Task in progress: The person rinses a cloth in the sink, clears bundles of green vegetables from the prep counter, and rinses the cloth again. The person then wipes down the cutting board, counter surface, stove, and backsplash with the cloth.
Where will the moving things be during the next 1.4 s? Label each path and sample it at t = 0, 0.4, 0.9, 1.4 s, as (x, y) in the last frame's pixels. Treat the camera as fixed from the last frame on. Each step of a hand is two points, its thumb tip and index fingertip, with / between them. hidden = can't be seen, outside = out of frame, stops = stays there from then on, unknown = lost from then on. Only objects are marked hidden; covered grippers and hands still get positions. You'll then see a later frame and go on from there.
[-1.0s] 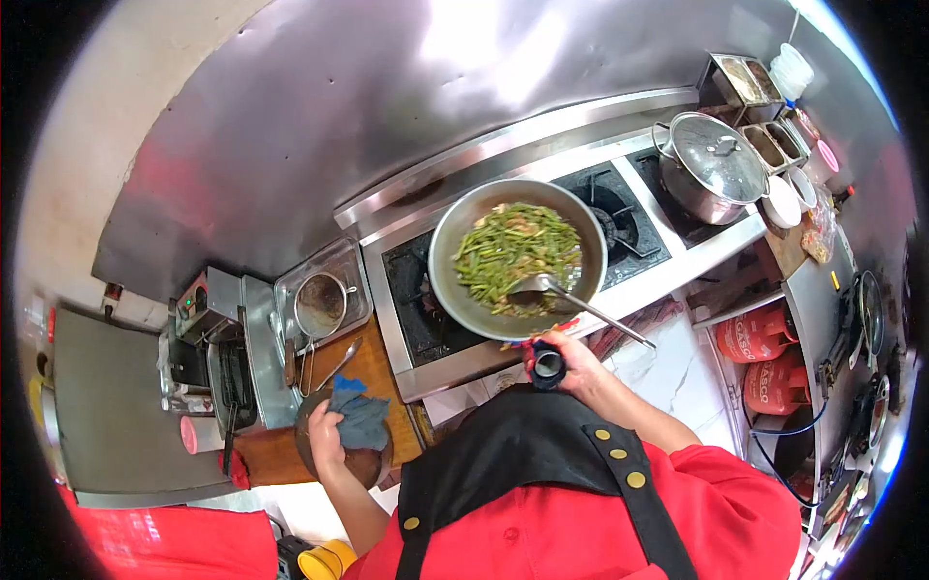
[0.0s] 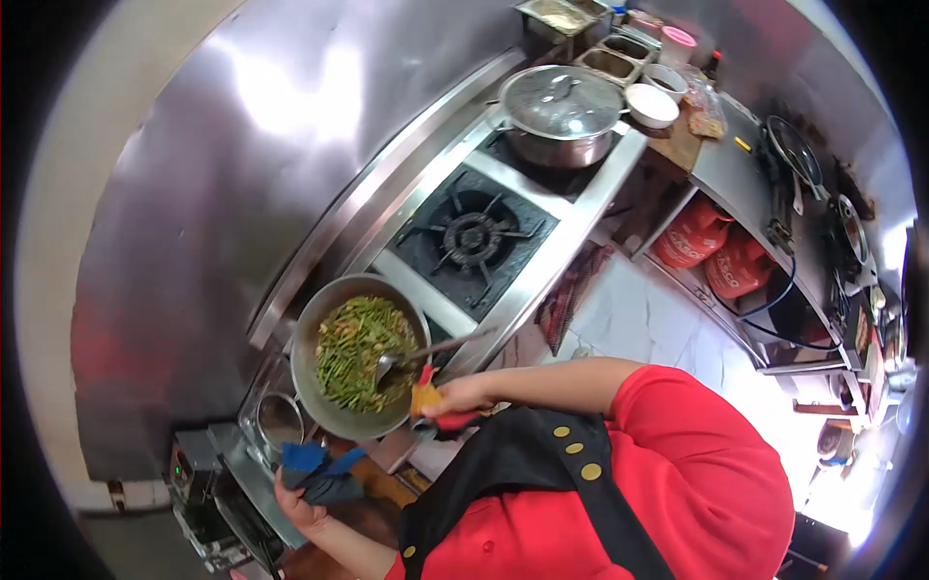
blue and gray cloth: (319, 473) (372, 457) (650, 200) (581, 199)
red and yellow pot holder: (433, 402) (674, 233) (743, 150) (743, 150)
left hand: (297, 489)/(285, 462) (346, 452)/(313, 373) (657, 210)/(654, 191) (559, 372)/(548, 365)
right hand: (422, 414)/(422, 418) (664, 244)/(660, 241) (660, 186)/(636, 201) (594, 211)/(585, 178)

